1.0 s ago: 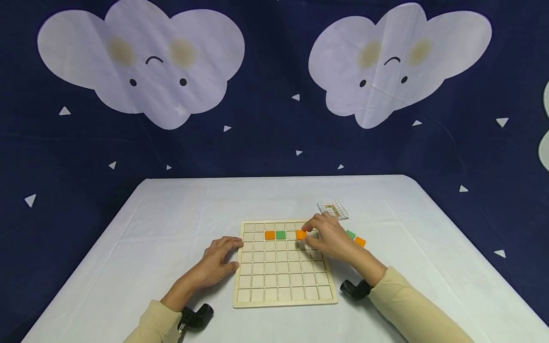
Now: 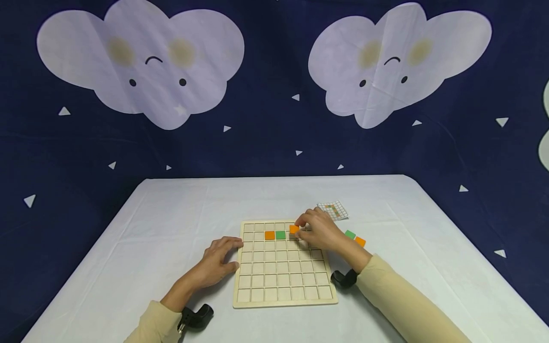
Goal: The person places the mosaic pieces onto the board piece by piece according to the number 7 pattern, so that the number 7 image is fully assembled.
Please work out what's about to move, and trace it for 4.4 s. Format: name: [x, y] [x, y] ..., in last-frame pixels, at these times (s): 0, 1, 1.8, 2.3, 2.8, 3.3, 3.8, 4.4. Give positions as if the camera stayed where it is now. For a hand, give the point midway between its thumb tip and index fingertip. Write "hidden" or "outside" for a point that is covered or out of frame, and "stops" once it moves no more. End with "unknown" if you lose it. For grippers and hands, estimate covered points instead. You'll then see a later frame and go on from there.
right hand: [297, 231] [293, 235] [293, 236] [293, 236] [293, 235] [296, 230] [302, 228] [313, 229]

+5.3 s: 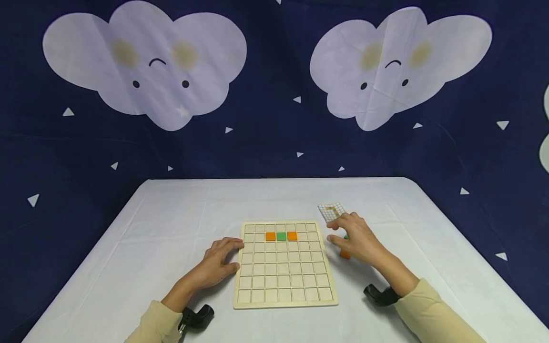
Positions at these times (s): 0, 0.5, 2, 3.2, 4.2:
right hand: [329, 234] [339, 236] [356, 240] [355, 238] [345, 234]

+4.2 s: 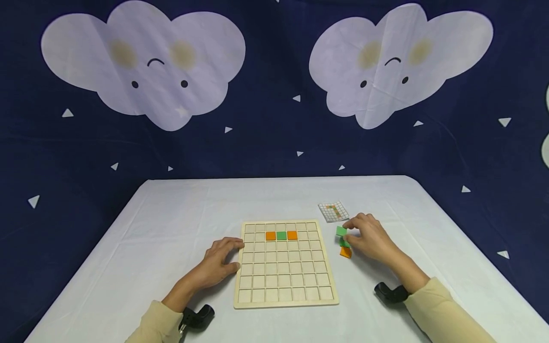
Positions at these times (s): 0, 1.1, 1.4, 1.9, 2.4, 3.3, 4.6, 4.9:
green square tile: [341, 232] [322, 234] [317, 235] [309, 236] [302, 236] [292, 238] [294, 245] [294, 245]
right hand: [346, 233] [327, 236] [322, 236] [314, 237] [306, 238] [295, 239] [295, 246] [295, 246]

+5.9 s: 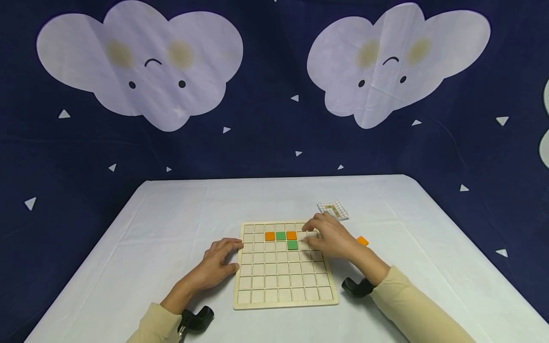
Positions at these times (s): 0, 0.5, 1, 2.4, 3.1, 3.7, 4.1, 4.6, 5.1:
right hand: [306, 236] [318, 235] [330, 237] [347, 251] [350, 254] [350, 254] [350, 253] [349, 250] [345, 249]

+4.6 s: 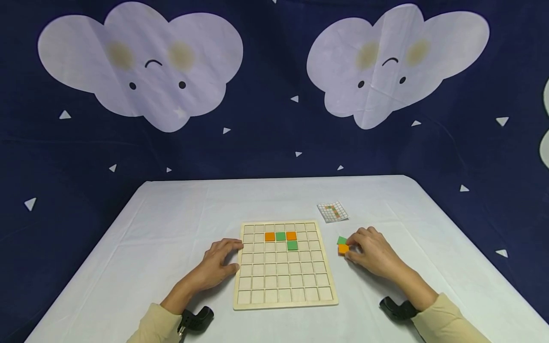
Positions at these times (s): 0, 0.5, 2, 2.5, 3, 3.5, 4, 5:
orange square tile: [343, 249] [340, 246] [315, 243] [307, 244] [300, 245] [295, 247] [294, 251] [293, 255]
right hand: [349, 251] [345, 249] [320, 243] [312, 243] [304, 245] [299, 246] [298, 250] [295, 256]

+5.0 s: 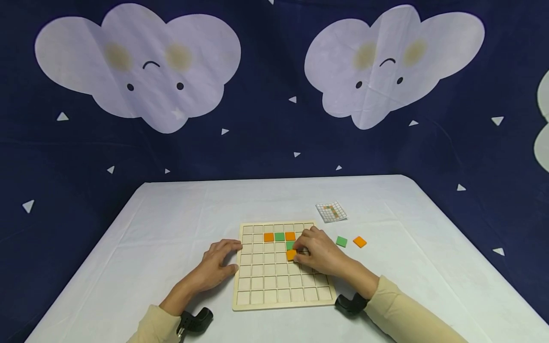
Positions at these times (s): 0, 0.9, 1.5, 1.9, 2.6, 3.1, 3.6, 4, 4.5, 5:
right hand: [294, 256] [295, 255] [305, 247] [314, 244] [333, 240] [338, 241] [343, 242] stops

